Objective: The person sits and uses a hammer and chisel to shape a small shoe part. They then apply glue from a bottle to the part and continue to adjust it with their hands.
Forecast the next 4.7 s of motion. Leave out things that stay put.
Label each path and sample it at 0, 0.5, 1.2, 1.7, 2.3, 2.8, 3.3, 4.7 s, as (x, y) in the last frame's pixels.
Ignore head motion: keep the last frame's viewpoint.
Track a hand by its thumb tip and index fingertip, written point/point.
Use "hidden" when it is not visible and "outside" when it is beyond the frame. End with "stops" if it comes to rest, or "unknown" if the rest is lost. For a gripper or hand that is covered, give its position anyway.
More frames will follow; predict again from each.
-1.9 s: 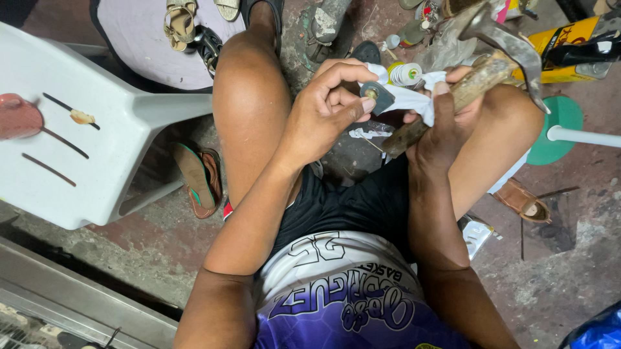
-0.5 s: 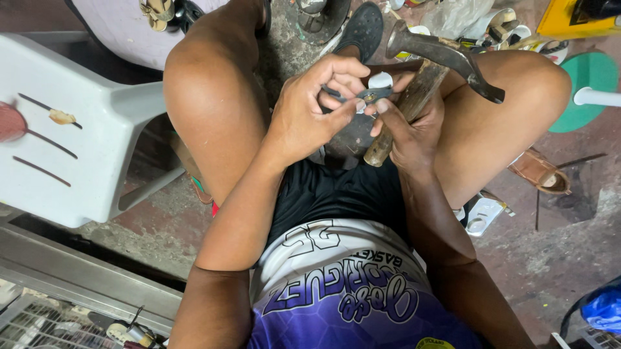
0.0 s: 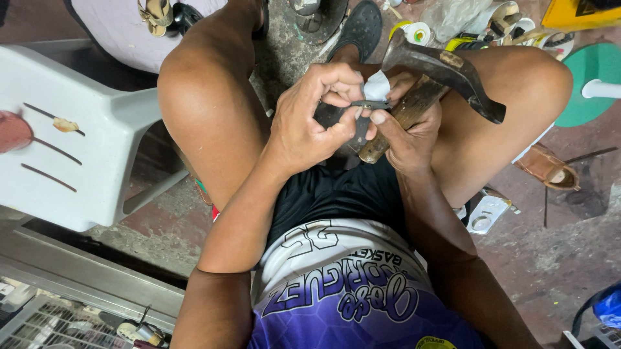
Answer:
claw hammer with wooden handle: (419, 97) (415, 88) (398, 94) (390, 94) (385, 95) (383, 93) (407, 85) (412, 86)
grey shoe tab with brass snap: (370, 105) (387, 103) (375, 108) (368, 109) (366, 109) (365, 105) (366, 98) (370, 102)
white cloth strip: (376, 88) (381, 99) (364, 110) (364, 119) (351, 117) (350, 115) (354, 107) (369, 119)
left hand: (357, 110)/(355, 73) (371, 123)/(380, 92) (366, 117)/(375, 83) (363, 116)/(368, 85) (362, 113)/(365, 73) (359, 108)/(361, 78) (349, 106)/(357, 73) (353, 112)/(370, 80)
right hand: (373, 110)/(387, 96) (390, 107)/(393, 88) (382, 108)/(380, 96) (377, 110)/(371, 89) (376, 109)/(366, 90) (374, 106)/(366, 87) (374, 102)/(387, 81) (384, 101)/(391, 84)

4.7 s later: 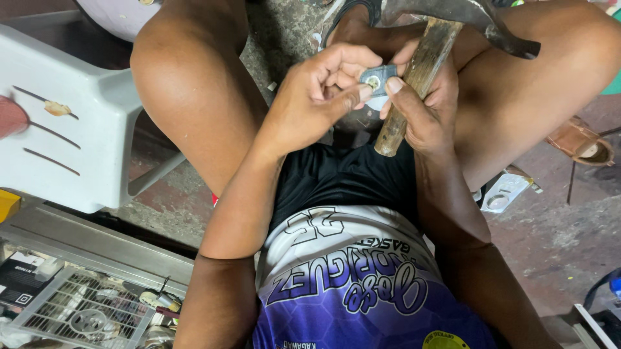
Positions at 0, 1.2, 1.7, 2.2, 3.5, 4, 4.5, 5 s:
claw hammer with wooden handle: (428, 60) (416, 6) outside outside outside outside outside outside
grey shoe tab with brass snap: (377, 80) (360, 14) outside outside outside outside outside outside
white cloth strip: (376, 101) (327, 42) outside outside outside outside outside outside
left hand: (358, 93)/(378, 55) (323, 50)/(328, 49) outside outside outside outside outside outside
right hand: (394, 79)/(403, 58) (373, 27)/(395, 1) outside outside outside outside outside outside

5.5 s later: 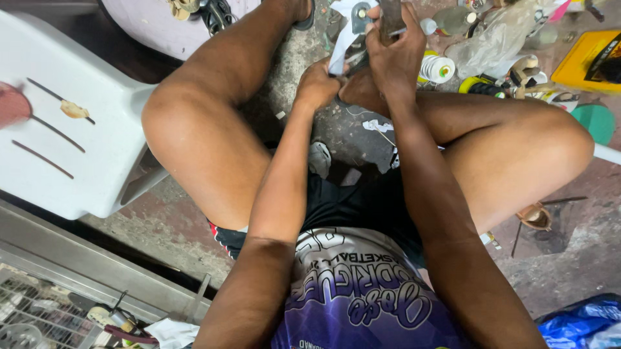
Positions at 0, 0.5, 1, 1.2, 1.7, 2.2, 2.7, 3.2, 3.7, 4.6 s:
claw hammer with wooden handle: (390, 17) (390, 11) (386, 11) (387, 12) (388, 13) (388, 13) (384, 15) (390, 21) (374, 32) (390, 42)
white cloth strip: (343, 37) (345, 33) (359, 6) (357, 18) (350, 19) (356, 16) (361, 17) (354, 22) (346, 29) (348, 25)
left hand: (341, 81)/(341, 66) (322, 71)/(321, 69) (361, 9)/(357, 1) (357, 8)/(351, 4) (356, 10)/(345, 3) (359, 24)/(359, 4) (355, 12)/(352, 6) (357, 27)/(350, 8) (355, 29)/(342, 14) (353, 25)/(349, 18)
right hand: (373, 25)/(377, 13) (372, 23)/(377, 10) (370, 23)/(376, 10) (370, 23)/(375, 9) (368, 23)/(375, 9) (371, 22)/(379, 6) (368, 17)/(378, 8) (372, 19)/(385, 11) (364, 45)/(371, 31) (370, 46)/(374, 38)

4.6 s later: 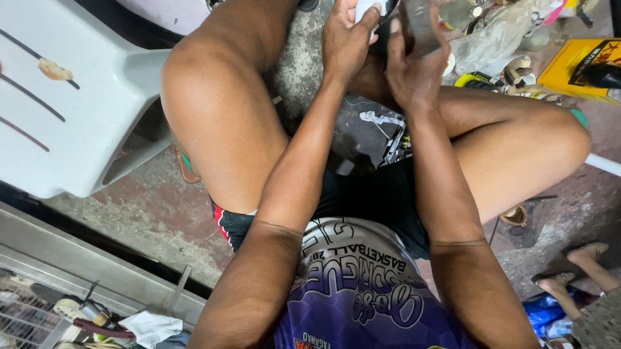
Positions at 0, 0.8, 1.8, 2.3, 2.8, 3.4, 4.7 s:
claw hammer with wooden handle: (419, 27) (401, 12) (401, 23) (414, 81) hidden hidden hidden
grey shoe tab with brass snap: hidden hidden hidden hidden (384, 1) (391, 0) (432, 88)
white cloth strip: (369, 9) (370, 4) (374, 9) outside (365, 9) (361, 12) outside
left hand: (375, 9)/(370, 1) (377, 10)/outside (383, 21)/(377, 10) (382, 8)/outside (355, 3)/outside (333, 19)/(333, 15) (432, 110)/(436, 103)
right hand: (399, 29)/(402, 22) (387, 26)/(391, 19) (386, 37)/(395, 44) (402, 85)/(401, 84) (344, 96)/(346, 91) (381, 15)/outside (461, 94)/(454, 72)

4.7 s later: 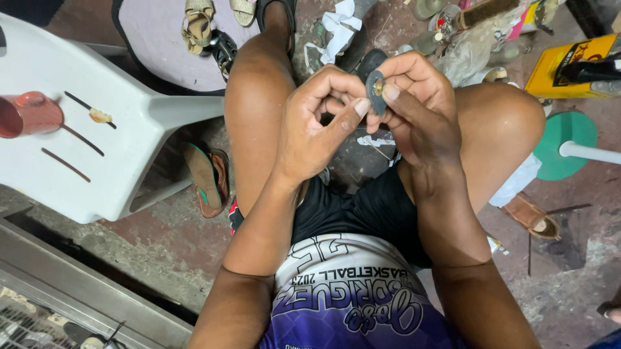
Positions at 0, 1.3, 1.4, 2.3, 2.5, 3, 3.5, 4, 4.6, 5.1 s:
grey shoe tab with brass snap: (376, 91) (376, 89) (374, 91) (369, 107) (371, 102) (369, 93) (364, 93) (361, 91) (370, 89) (368, 106)
left hand: (363, 103)/(365, 98) (369, 94)/(361, 75) (367, 94)/(358, 78) (366, 108)/(359, 93) (361, 102)/(360, 88) (364, 105)/(362, 87) (357, 102)/(355, 89) (356, 109)/(354, 86) (360, 99)/(351, 75) (363, 111)/(356, 94)
right hand: (391, 88)/(383, 74) (381, 88)/(393, 77) (379, 91)/(391, 80) (368, 113)/(381, 101) (370, 106)/(384, 93) (375, 94)/(382, 91) (364, 100)/(373, 92) (362, 99)/(367, 89) (366, 96)/(378, 85) (367, 110)/(381, 98)

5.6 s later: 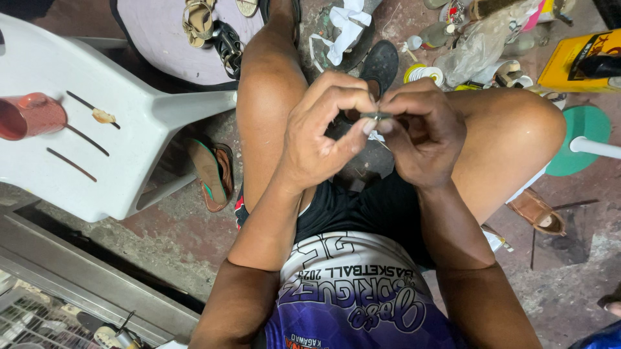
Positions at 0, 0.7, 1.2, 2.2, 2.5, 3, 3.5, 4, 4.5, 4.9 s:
claw hammer with wooden handle: hidden hidden hidden hidden hidden (348, 124) (385, 52) (373, 15) (390, 15) (396, 32)
grey shoe tab with brass snap: (376, 115) (267, 66) (267, 70) (291, 76) (290, 74) (296, 69) (298, 58) (324, 55) (358, 23) (358, 26)
left hand: (373, 122)/(368, 106) (254, 72)/(255, 67) (258, 72)/(245, 58) (288, 85)/(276, 66) (289, 84)/(277, 66) (290, 79)/(283, 59) (292, 71)/(284, 53) (319, 65)/(314, 42) (354, 31)/(349, 18) (353, 28)/(346, 25)
right hand: (377, 120)/(391, 110) (325, 110)/(331, 105) (303, 134)/(313, 136) (313, 139)/(314, 136) (316, 152)/(319, 146) (332, 136)/(331, 122) (362, 77)/(380, 53) (359, 31)/(375, 7) (370, 25)/(382, 8) (381, 46)/(399, 12)

